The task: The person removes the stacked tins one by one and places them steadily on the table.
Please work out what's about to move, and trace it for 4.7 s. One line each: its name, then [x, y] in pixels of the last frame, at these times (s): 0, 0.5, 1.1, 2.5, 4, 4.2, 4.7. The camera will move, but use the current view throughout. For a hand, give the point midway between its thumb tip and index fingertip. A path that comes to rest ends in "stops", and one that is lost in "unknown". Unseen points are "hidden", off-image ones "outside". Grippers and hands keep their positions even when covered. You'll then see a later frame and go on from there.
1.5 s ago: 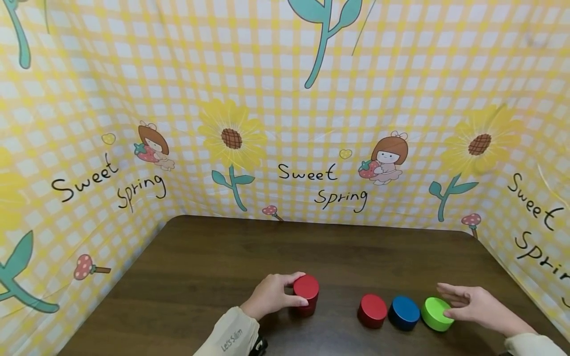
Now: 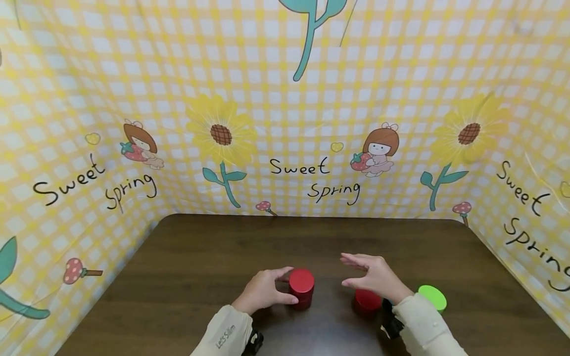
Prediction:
red round tin: [301, 284] [301, 284] [301, 283] [303, 284] [324, 281] [328, 281] [333, 283]
left hand: [286, 281] [288, 282] [290, 287] [294, 297] [292, 292] stops
right hand: [331, 267] [310, 271] [292, 278] [289, 283] [309, 279] [313, 279] [318, 281]

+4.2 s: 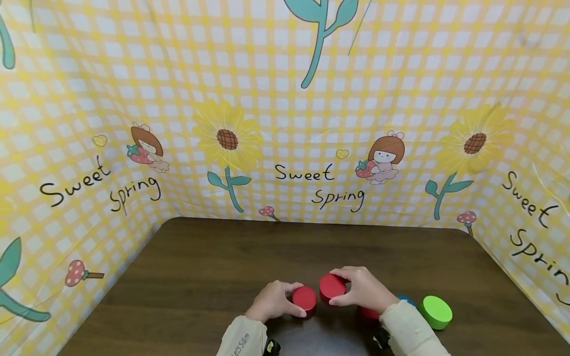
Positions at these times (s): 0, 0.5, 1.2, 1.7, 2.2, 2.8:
red round tin: [332, 289] [337, 290] [355, 291] [372, 292] [395, 295] [427, 297]
right hand: [317, 286] [322, 288] [341, 288] [357, 287] [380, 292] [412, 292]

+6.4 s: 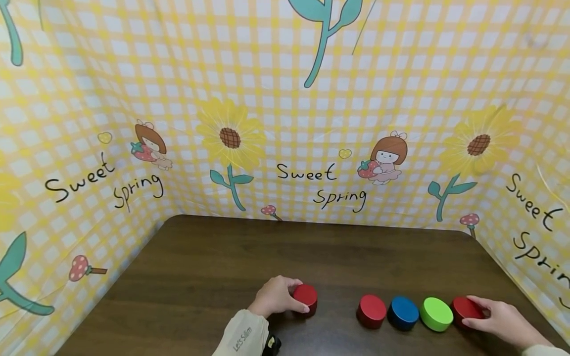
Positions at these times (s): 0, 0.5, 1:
red round tin: [305, 300] [323, 299] [335, 305]
left hand: [298, 296] [316, 294] [328, 300]

